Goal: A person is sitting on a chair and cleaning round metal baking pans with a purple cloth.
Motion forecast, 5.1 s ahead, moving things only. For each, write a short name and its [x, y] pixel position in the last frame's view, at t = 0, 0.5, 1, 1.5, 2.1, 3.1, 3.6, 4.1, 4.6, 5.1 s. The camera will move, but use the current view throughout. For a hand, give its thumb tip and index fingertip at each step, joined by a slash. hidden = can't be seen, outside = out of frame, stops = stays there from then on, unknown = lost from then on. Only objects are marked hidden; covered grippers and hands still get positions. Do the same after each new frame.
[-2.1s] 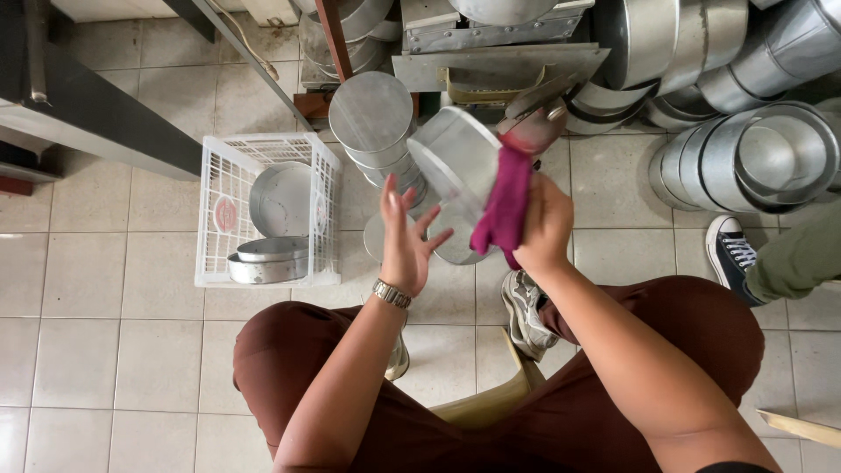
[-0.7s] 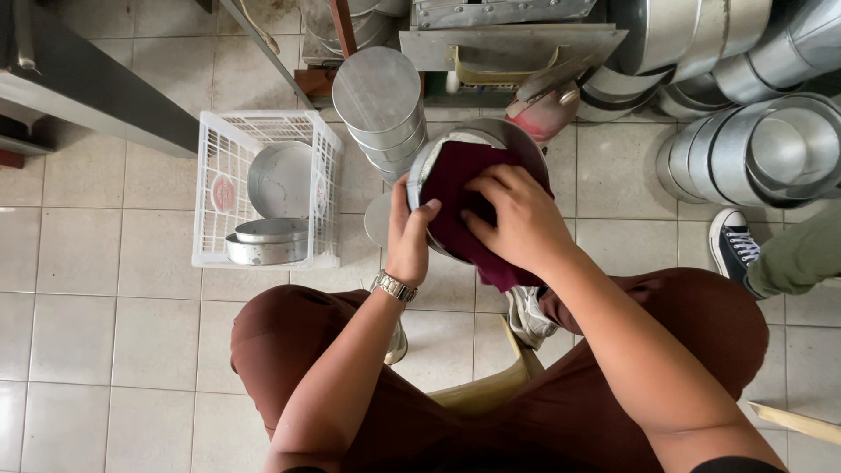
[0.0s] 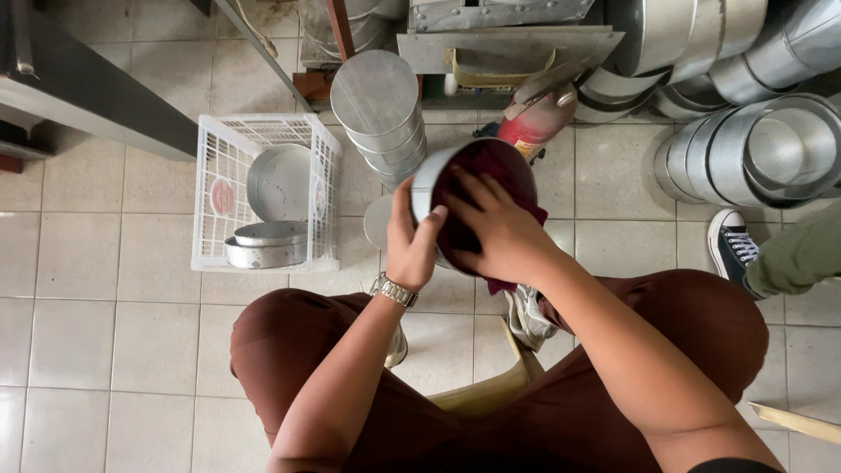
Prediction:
round metal baking pan: [473, 204] [475, 203] [467, 208] [439, 192] [435, 164] [458, 155] [474, 177] [430, 152] [419, 147] [414, 150]
purple cloth: [484, 204] [482, 201] [469, 208] [446, 235] [427, 240] [478, 209] [497, 213] [455, 201] [537, 163] [514, 207]
left hand: [446, 215]/[423, 181] [439, 216]/[421, 180] [427, 204]/[416, 173] [427, 207]/[398, 165] [403, 212]/[370, 156] [390, 179]/[389, 166] [420, 195]/[409, 173] [376, 178]/[373, 169] [372, 172]/[371, 169] [356, 167]/[363, 168]
right hand: [458, 256]/[451, 200] [445, 246]/[449, 194] [454, 258]/[445, 205] [435, 269]/[436, 255] [417, 283]/[412, 250] [447, 241]/[435, 220] [435, 249]/[418, 228] [452, 224]/[445, 219] [582, 144]/[546, 141] [504, 219]/[471, 200]

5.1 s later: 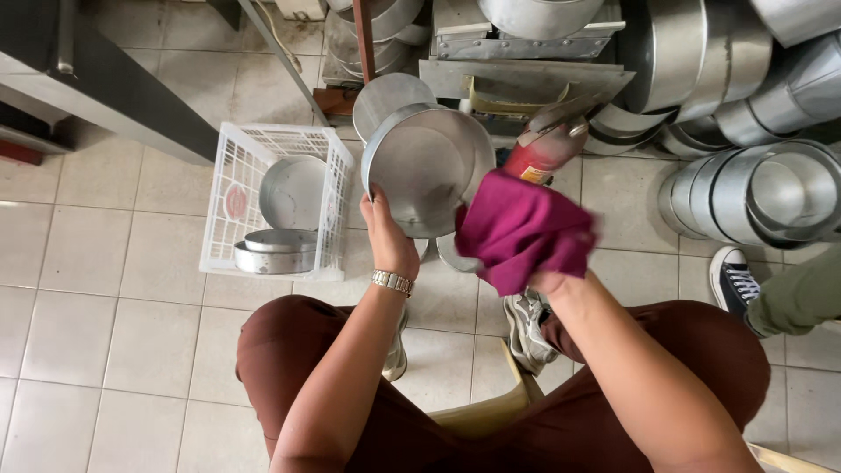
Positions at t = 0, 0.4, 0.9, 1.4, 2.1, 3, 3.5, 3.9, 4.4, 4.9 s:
round metal baking pan: [428, 171] [425, 172] [481, 184] [476, 187] [435, 160] [458, 175] [483, 174] [458, 181] [467, 175] [475, 181]
purple cloth: [524, 231] [529, 229] [470, 232] [481, 225] [606, 205] [497, 204] [489, 224] [494, 207] [496, 204] [490, 213]
left hand: [373, 184]/[377, 185] [370, 185]/[374, 186] [424, 213]/[424, 204] [425, 212]/[418, 199] [380, 196]/[378, 186] [401, 191]/[401, 180] [417, 202]/[416, 184] [399, 195]/[397, 184] [421, 200]/[410, 185] [410, 193]/[407, 181]
right hand: [514, 242]/[482, 222] [480, 268]/[482, 250] [458, 284]/[481, 273] [469, 275]/[490, 266] [515, 241]/[524, 210] [473, 256]/[480, 262] [462, 262]/[469, 267] [471, 248]/[478, 257] [468, 247]/[472, 256] [463, 258]/[471, 266]

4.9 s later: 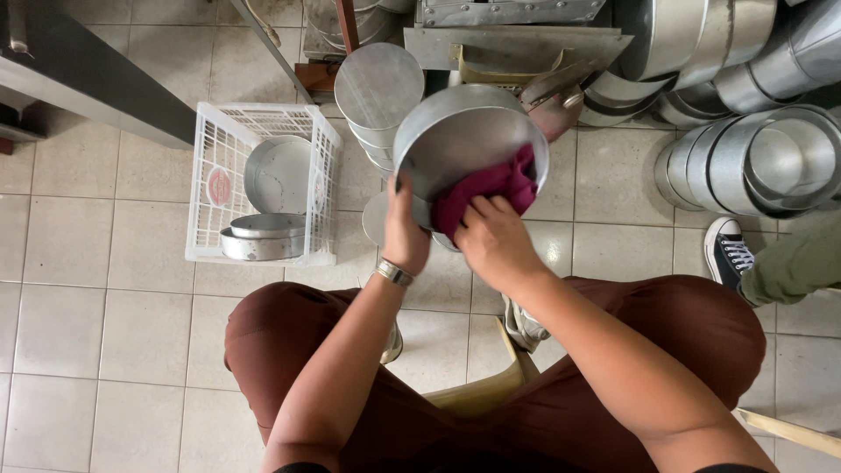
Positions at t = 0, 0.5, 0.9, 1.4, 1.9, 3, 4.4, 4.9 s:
round metal baking pan: [470, 158] [473, 164] [468, 166] [461, 175] [490, 205] [475, 177] [493, 228] [478, 176]
purple cloth: [486, 191] [479, 206] [474, 204] [464, 198] [488, 199] [455, 233] [534, 154] [561, 172]
left hand: [403, 172]/[400, 159] [417, 169]/[404, 174] [415, 181]/[412, 172] [412, 171]/[409, 173] [442, 183]/[435, 189] [442, 189]/[416, 164] [437, 189]/[480, 208] [407, 182]/[431, 197]
right hand: [459, 239]/[468, 247] [458, 245]/[466, 255] [452, 254]/[457, 251] [434, 260]/[452, 237] [472, 228]/[454, 199] [443, 249]/[453, 249] [517, 204]/[501, 139] [481, 218]/[489, 151]

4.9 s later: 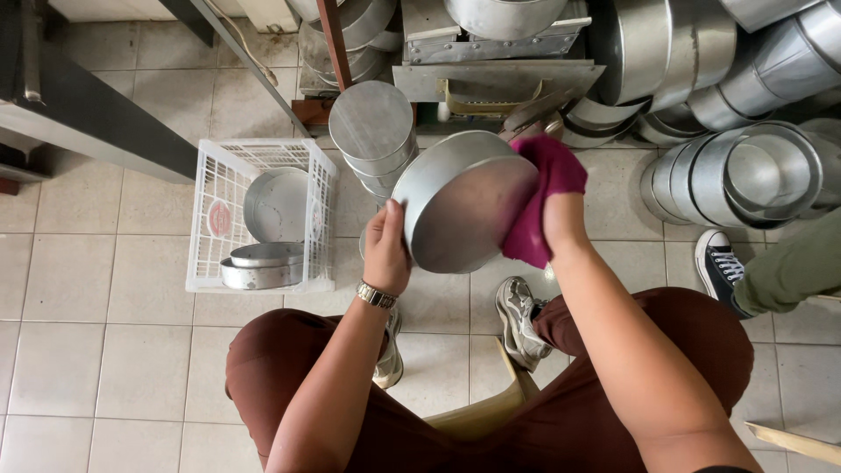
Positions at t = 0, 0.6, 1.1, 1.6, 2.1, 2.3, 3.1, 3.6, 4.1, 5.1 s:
round metal baking pan: [465, 201] [466, 216] [465, 228] [464, 221] [457, 205] [455, 215] [442, 227] [449, 233] [446, 218] [440, 237]
purple cloth: [543, 194] [483, 190] [468, 199] [463, 199] [528, 211] [535, 201] [502, 210] [456, 251] [521, 242] [468, 240]
left hand: [397, 210]/[422, 222] [402, 218]/[423, 233] [426, 223]/[443, 242] [420, 224]/[422, 252] [382, 214]/[397, 224] [384, 210]/[402, 203] [377, 210]/[381, 243] [432, 223]/[420, 262] [362, 203]/[400, 197] [402, 214]/[410, 244]
right hand: [470, 241]/[474, 177] [452, 245]/[447, 196] [448, 235]/[453, 217] [445, 241]/[452, 220] [483, 165]/[470, 166] [510, 171]/[506, 179] [486, 196]/[487, 209] [449, 244]/[476, 253] [485, 214]/[484, 221] [454, 235]/[476, 245]

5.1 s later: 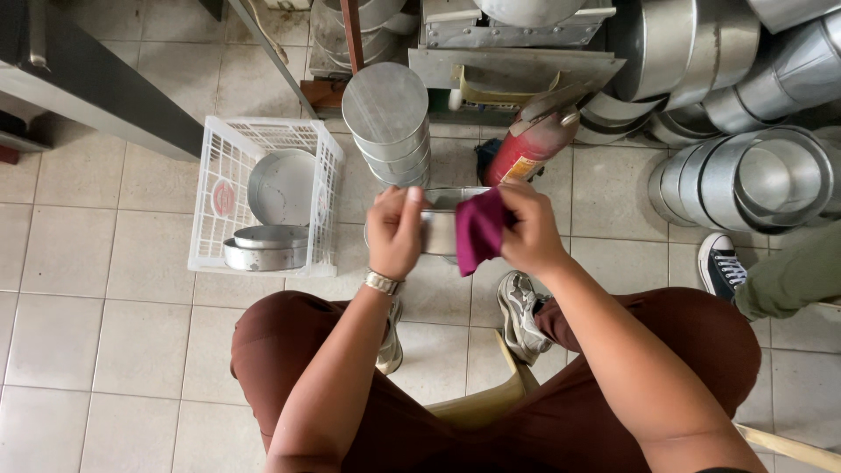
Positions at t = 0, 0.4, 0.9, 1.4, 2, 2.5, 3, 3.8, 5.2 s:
round metal baking pan: [453, 223] [444, 204] [462, 189] [472, 201] [483, 220] [475, 221] [462, 222] [449, 188] [442, 169]
purple cloth: [481, 227] [526, 224] [492, 213] [480, 195] [488, 210] [479, 211] [471, 213] [435, 265] [560, 167]
left hand: [416, 197]/[422, 229] [333, 186]/[393, 194] [427, 203]/[404, 186] [446, 211]/[423, 163] [450, 212]/[440, 171] [449, 210]/[442, 173] [447, 207]/[438, 170] [447, 221]/[434, 165] [372, 184]/[404, 178]
right hand: [468, 222]/[489, 233] [517, 193]/[521, 209] [459, 251]/[486, 254] [478, 245]/[477, 211] [463, 260]/[451, 217] [460, 265]/[460, 219] [458, 269]/[466, 217] [443, 250]/[434, 269] [539, 179]/[542, 155]

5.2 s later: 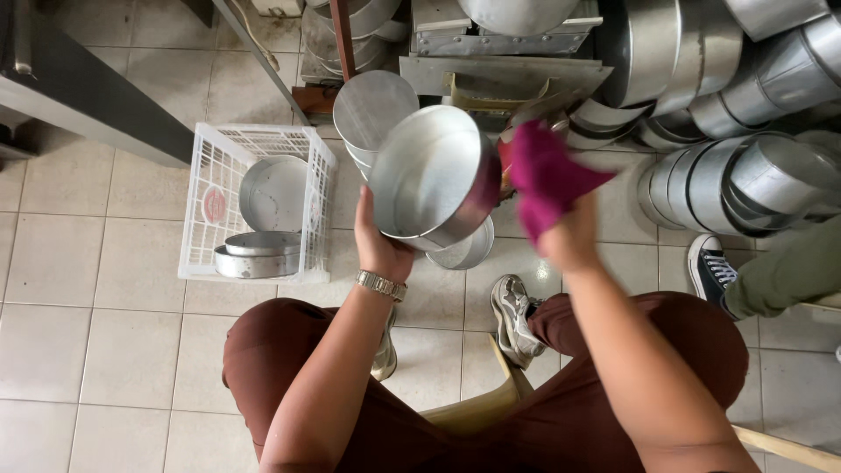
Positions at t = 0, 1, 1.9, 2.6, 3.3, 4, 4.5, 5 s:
round metal baking pan: [434, 177] [476, 221] [469, 204] [457, 214] [437, 201] [490, 182] [508, 215] [466, 230]
purple cloth: [549, 176] [546, 214] [437, 224] [476, 197] [484, 201] [566, 182] [643, 170] [688, 183]
left hand: [364, 193]/[396, 187] [401, 203]/[409, 237] [395, 202]/[415, 228] [413, 217]/[428, 243] [379, 206]/[393, 229] [424, 226]/[423, 207] [453, 272]/[451, 247] [463, 277]/[465, 272]
right hand: [529, 188]/[531, 164] [536, 170]/[530, 170] [431, 261]/[435, 245] [493, 189]/[483, 175] [502, 165]/[478, 173] [567, 151]/[536, 151] [674, 135]/[644, 143] [750, 143]/[727, 147]

